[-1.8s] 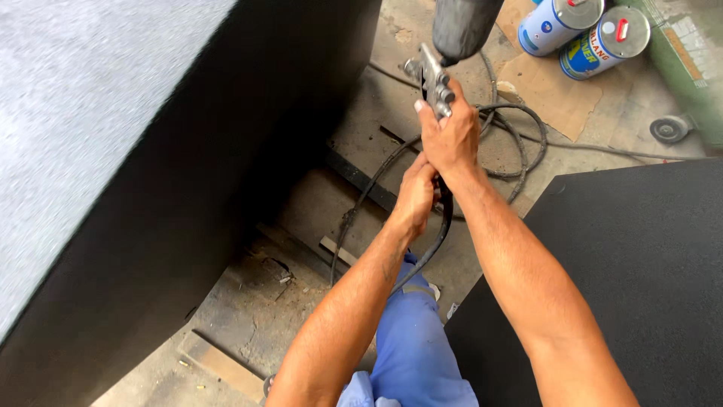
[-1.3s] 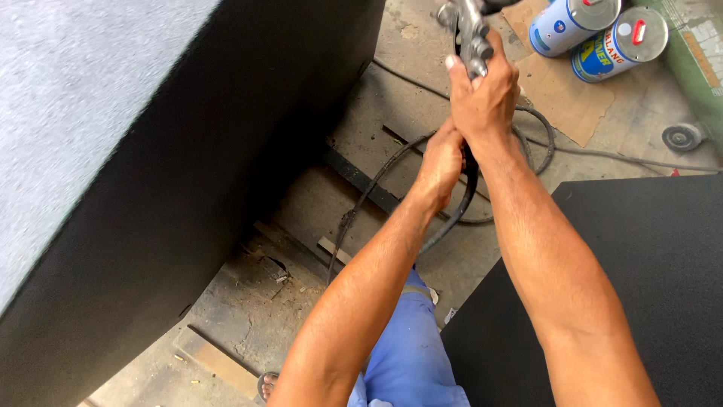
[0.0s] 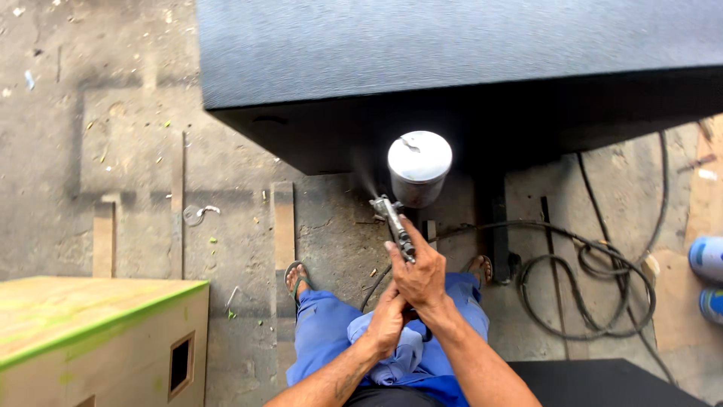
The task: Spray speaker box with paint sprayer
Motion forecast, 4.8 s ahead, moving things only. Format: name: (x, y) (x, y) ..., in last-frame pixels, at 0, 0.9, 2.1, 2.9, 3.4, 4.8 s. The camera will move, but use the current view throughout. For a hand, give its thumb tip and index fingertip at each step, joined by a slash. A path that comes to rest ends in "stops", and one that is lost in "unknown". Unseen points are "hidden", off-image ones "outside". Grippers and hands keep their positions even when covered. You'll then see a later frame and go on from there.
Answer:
metal paint spray gun with cup: (398, 215) (438, 213) outside (705, 219) (525, 214) (551, 207)
black air hose: (497, 225) (534, 223) (640, 286) (597, 342) (588, 227) (617, 234)
left hand: (415, 286)/(418, 268) (446, 290)/(452, 271) outside (645, 294)/(659, 289) (520, 297)/(528, 278) (534, 298)/(545, 280)
right hand: (390, 244)/(402, 217) (429, 240)/(445, 214) outside (676, 238)/(706, 228) (510, 243)/(536, 219) (534, 235)/(558, 213)

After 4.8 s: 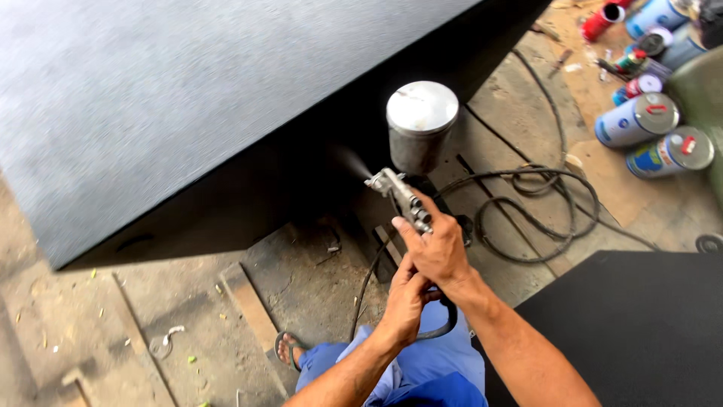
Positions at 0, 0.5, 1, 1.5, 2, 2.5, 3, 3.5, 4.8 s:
metal paint spray gun with cup: (402, 189) (548, 107) (638, 25) (595, 86) (431, 184) (232, 297) (210, 311) (394, 203) (681, 2)
black air hose: (463, 181) (509, 261) (543, 181) (538, 248) (473, 180) (372, 246) (375, 247) (462, 196) (570, 184)
left hand: (433, 270)/(436, 249) (531, 194)/(540, 179) (588, 108)/(597, 99) (566, 183)/(574, 172) (459, 272)/(465, 247) (321, 349)/(315, 320) (305, 355)/(296, 327) (435, 290)/(437, 262) (624, 100)/(635, 99)
right hand: (398, 221)/(409, 190) (529, 132)/(543, 118) (612, 46)/(638, 31) (571, 113)/(591, 94) (425, 222)/(439, 190) (243, 342)/(228, 305) (220, 356)/(205, 316) (393, 242)/(405, 206) (647, 28)/(667, 15)

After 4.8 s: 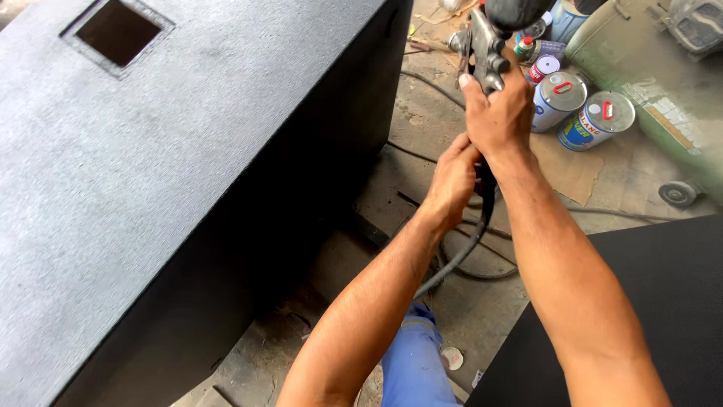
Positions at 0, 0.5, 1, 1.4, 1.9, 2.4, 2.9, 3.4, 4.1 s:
metal paint spray gun with cup: (486, 45) (382, 237) outside outside outside (311, 264) (466, 67) (512, 14) outside
black air hose: (465, 251) outside (271, 387) outside (265, 401) outside (449, 292) (488, 250) (281, 387)
left hand: (481, 150)/(492, 144) (426, 345)/(428, 326) outside outside outside (373, 367)/(377, 346) (469, 180)/(478, 161) (514, 124)/(520, 113) outside
right hand: (468, 77)/(480, 59) (375, 284)/(390, 257) outside outside outside (309, 314)/(321, 272) (454, 99)/(461, 83) (489, 41)/(507, 37) outside

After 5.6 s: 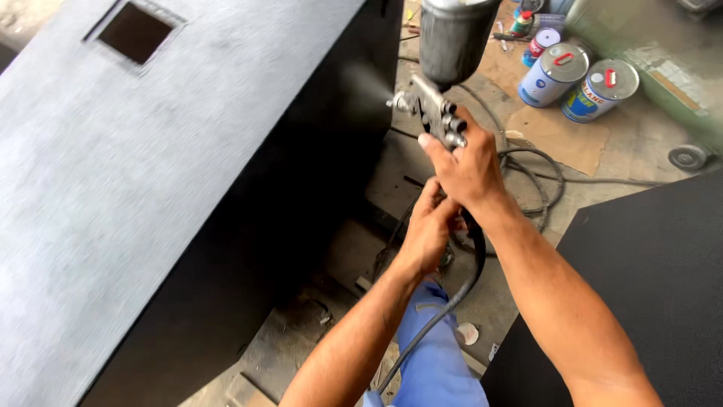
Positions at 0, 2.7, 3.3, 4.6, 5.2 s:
metal paint spray gun with cup: (436, 104) outside outside outside hidden
black air hose: (458, 297) outside outside outside outside
left hand: (459, 196)/(462, 180) outside outside outside outside
right hand: (428, 137)/(438, 118) outside outside outside outside

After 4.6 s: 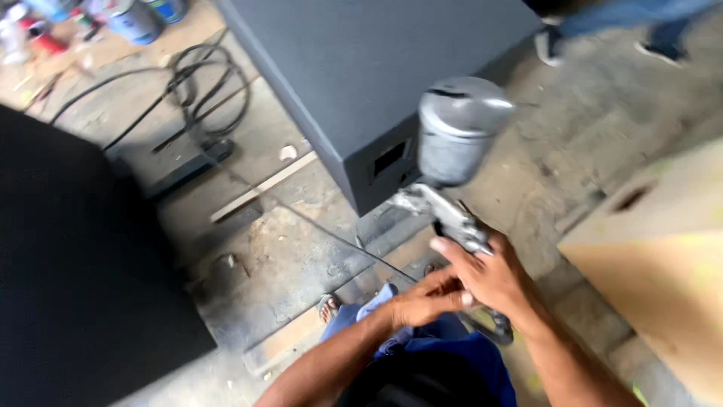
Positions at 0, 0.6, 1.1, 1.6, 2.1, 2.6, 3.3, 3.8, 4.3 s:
metal paint spray gun with cup: (445, 206) (552, 109) (559, 75) (531, 99) (529, 148) (585, 145) (404, 233) (403, 230) (442, 208)
black air hose: (305, 217) (252, 277) (247, 343) (272, 350) (301, 321) (320, 275) (338, 261) (342, 262) (364, 251)
left hand: (477, 301)/(489, 270) (291, 290)/(283, 296) outside outside (298, 347)/(295, 348) (352, 302)/(353, 282) (420, 239)/(398, 245) (421, 230)/(406, 237) (461, 211)/(445, 216)
right hand: (418, 221)/(448, 226) (423, 283)/(395, 272) (568, 116)/(541, 138) (519, 137)/(517, 137) (506, 181)/(503, 175) (548, 165)/(534, 176) (399, 247)/(402, 240) (403, 247)/(403, 235) (435, 227)/(440, 232)

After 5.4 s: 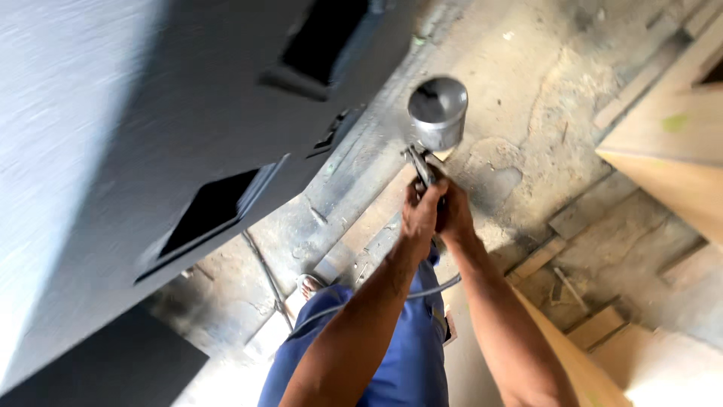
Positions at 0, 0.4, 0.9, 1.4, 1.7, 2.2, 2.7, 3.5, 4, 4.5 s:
metal paint spray gun with cup: (425, 161) (362, 227) (320, 260) (410, 176) (464, 123) (488, 108) (346, 255) (339, 241) (473, 116) (566, 41)
black air hose: (280, 305) (250, 363) (241, 380) (253, 361) (263, 350) (257, 388) outside outside (236, 394) (241, 404)
left hand: (451, 176)/(428, 174) (379, 247)/(369, 241) (338, 275)/(327, 269) (436, 199)/(402, 196) (506, 135)/(454, 143) (529, 135)/(473, 138) (368, 277)/(358, 260) (367, 261)/(359, 248) (528, 133)/(464, 145) (652, 71)/(528, 94)
right hand: (424, 187)/(418, 178) (380, 238)/(369, 227) (347, 269)/(343, 261) (430, 198)/(425, 197) (480, 153)/(474, 158) (479, 150)/(478, 153) (364, 265)/(356, 257) (350, 255)/(343, 247) (467, 144)/(454, 141) (521, 123)/(503, 118)

